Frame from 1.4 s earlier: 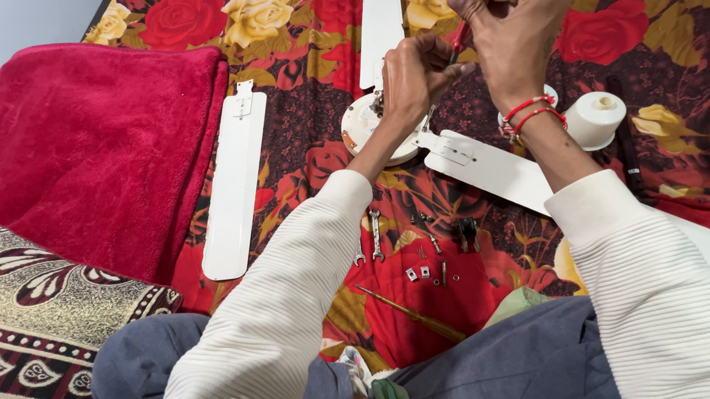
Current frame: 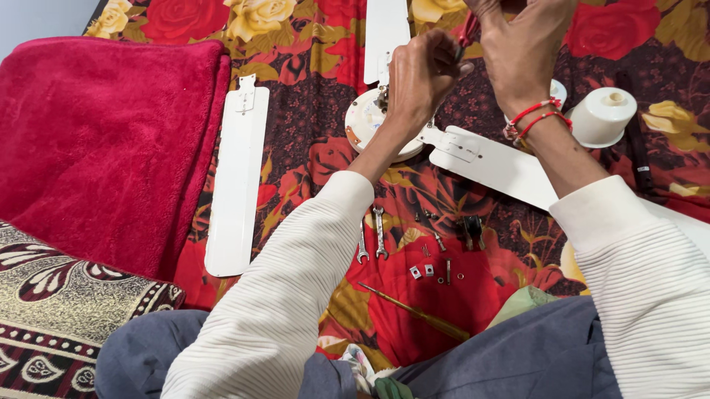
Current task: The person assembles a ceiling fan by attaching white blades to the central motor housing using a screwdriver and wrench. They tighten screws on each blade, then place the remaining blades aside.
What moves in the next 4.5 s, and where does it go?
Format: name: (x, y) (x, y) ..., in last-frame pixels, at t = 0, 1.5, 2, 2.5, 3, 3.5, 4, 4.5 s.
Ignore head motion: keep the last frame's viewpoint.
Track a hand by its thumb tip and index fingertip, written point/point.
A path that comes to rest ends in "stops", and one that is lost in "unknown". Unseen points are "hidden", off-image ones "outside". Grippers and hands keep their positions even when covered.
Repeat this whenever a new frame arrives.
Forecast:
red-handled screwdriver: (460, 49) (454, 43) (464, 44) (388, 243) (319, 303) stops
left hand: (466, 63)/(456, 50) (464, 67)/(458, 60) (471, 74)/(464, 66) (371, 227)/(378, 231) (325, 289)/(325, 293) (327, 277)/(338, 272) (336, 273)/(348, 264) (337, 268)/(347, 257)
right hand: outside/(505, 0) outside/(480, 9) outside (424, 256)/(424, 234) (352, 396)/(341, 383) (393, 282)/(389, 270) (460, 157)/(463, 146) (429, 132)/(438, 129)

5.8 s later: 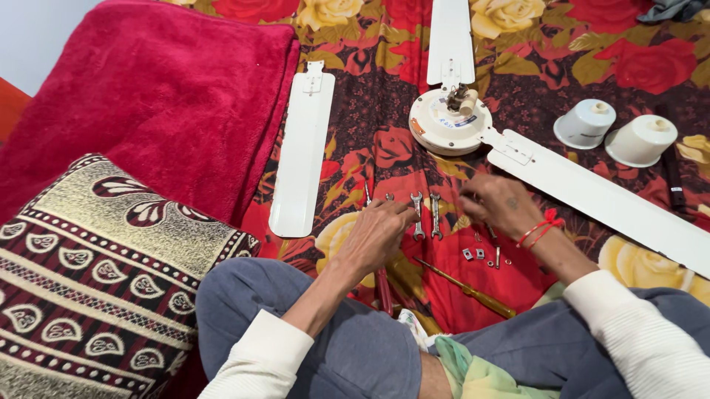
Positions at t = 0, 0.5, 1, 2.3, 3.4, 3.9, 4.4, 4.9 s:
white fan blade: (605, 203) (605, 203) (605, 203) (612, 201) (461, 184) (363, 174) (348, 195) (348, 147)
left hand: (398, 233)/(410, 223) (392, 229)/(406, 220) (389, 226)/(404, 220) (397, 229)/(417, 215) (318, 173)/(337, 173) (354, 188)/(349, 166) (338, 185)/(343, 173) (320, 183)/(304, 177)
right hand: (462, 200)/(464, 194) (449, 214)/(451, 205) (448, 216)/(451, 206) (578, 216)/(582, 158) (426, 202)/(436, 117) (346, 142)/(382, 126) (367, 240)/(360, 236) (360, 187)/(359, 188)

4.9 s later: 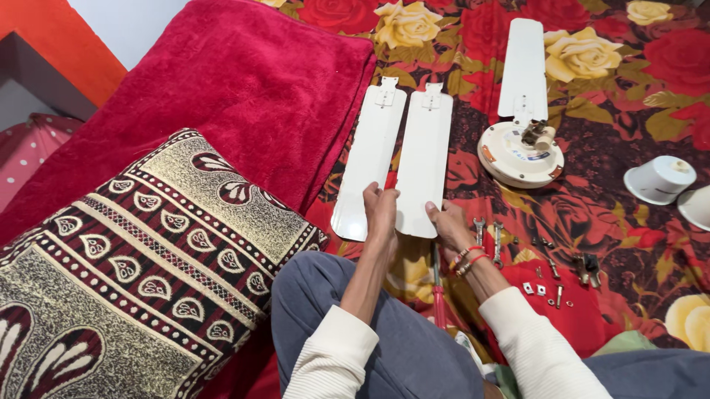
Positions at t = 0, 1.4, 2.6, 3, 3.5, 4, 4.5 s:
white fan blade: (424, 162) (412, 159) (433, 147) stops
left hand: (395, 192)/(374, 184) (402, 209)/(379, 207) (430, 215)/(414, 191) (442, 215)/(441, 191) (484, 225)/(487, 199) (550, 136)/(538, 113) (555, 109)/(538, 109)
right hand: (427, 202)/(422, 204) (406, 228)/(417, 207) (500, 249)/(504, 220) (601, 242)/(605, 224) (601, 229)/(603, 215) (601, 220)/(604, 207) (606, 214)/(605, 205)

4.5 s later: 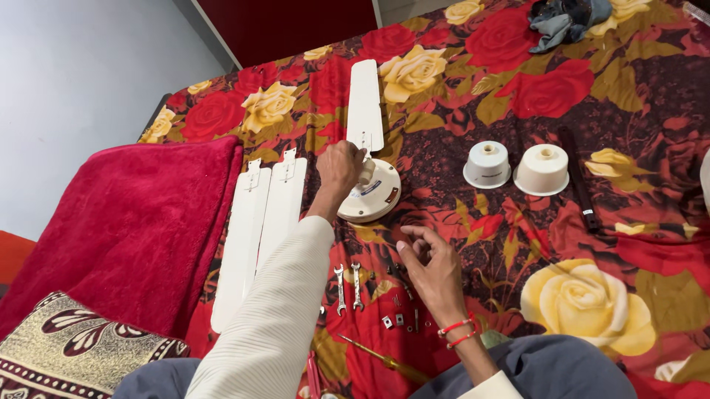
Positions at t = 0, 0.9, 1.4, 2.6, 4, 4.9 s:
round fan motor with attached blade: (368, 190) (363, 192) (379, 192) (387, 208) (396, 218) (396, 218)
left hand: (366, 150)/(356, 154) (334, 177)/(335, 175) (333, 179)/(335, 191) (300, 208)/(290, 196) (318, 319)/(315, 314) (339, 346)/(327, 356)
right hand: (399, 243)/(404, 232) (395, 245)/(397, 231) (391, 248)/(392, 234) (398, 257)/(401, 243) (385, 330)/(388, 312) (373, 381)/(373, 363)

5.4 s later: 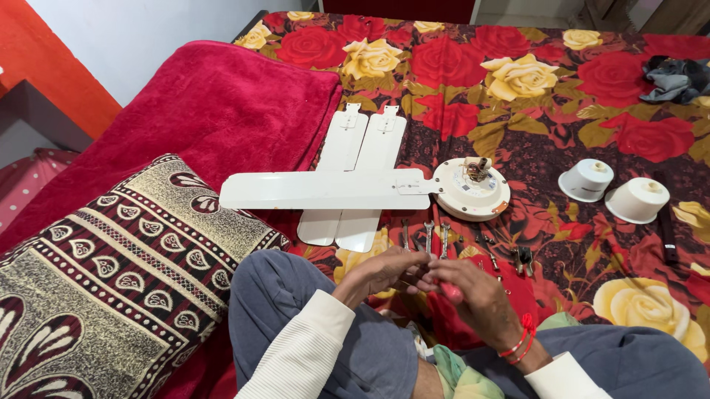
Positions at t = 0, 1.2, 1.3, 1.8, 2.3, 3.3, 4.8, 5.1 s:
red-handled screwdriver: (427, 279) (445, 125) (444, 126) (444, 128) (438, 131) (434, 139) (440, 128) (437, 131)
left hand: (429, 254)/(433, 272) (419, 227)/(435, 245) (420, 227)/(436, 244) (421, 226)/(437, 244) (420, 226)/(436, 244) (416, 218)/(435, 234) (412, 220)/(428, 236) (411, 220)/(427, 236)
right hand: (444, 286)/(433, 269) (462, 107)/(475, 80) (462, 109)/(475, 83) (460, 106)/(474, 81) (470, 73)/(461, 84) (472, 67)/(468, 95) (453, 88)/(454, 78) (448, 87)/(449, 76)

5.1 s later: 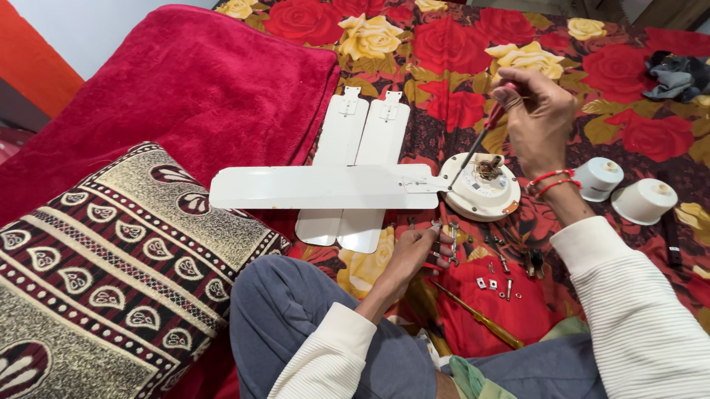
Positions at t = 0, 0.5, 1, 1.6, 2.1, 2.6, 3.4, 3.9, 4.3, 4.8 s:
red-handled screwdriver: (483, 135) (482, 135) (482, 133) (488, 134) (488, 134) (480, 133) (489, 133) (502, 140) (497, 147) (502, 146)
left hand: (433, 227)/(449, 244) (433, 228)/(448, 243) (433, 228)/(449, 243) (435, 227)/(451, 242) (435, 227)/(451, 243) (435, 226)/(451, 242) (436, 222)/(447, 237) (512, 129)/(502, 95) (506, 124)/(514, 113) (515, 132)/(516, 118)
right hand: (497, 86)/(499, 73) (490, 88)/(502, 72) (494, 86)/(504, 72) (499, 89)/(511, 73) (506, 90)/(509, 77) (502, 92)/(500, 80) (516, 88)/(509, 79) (535, 102)/(524, 95) (524, 115)/(530, 94) (535, 112)/(534, 101)

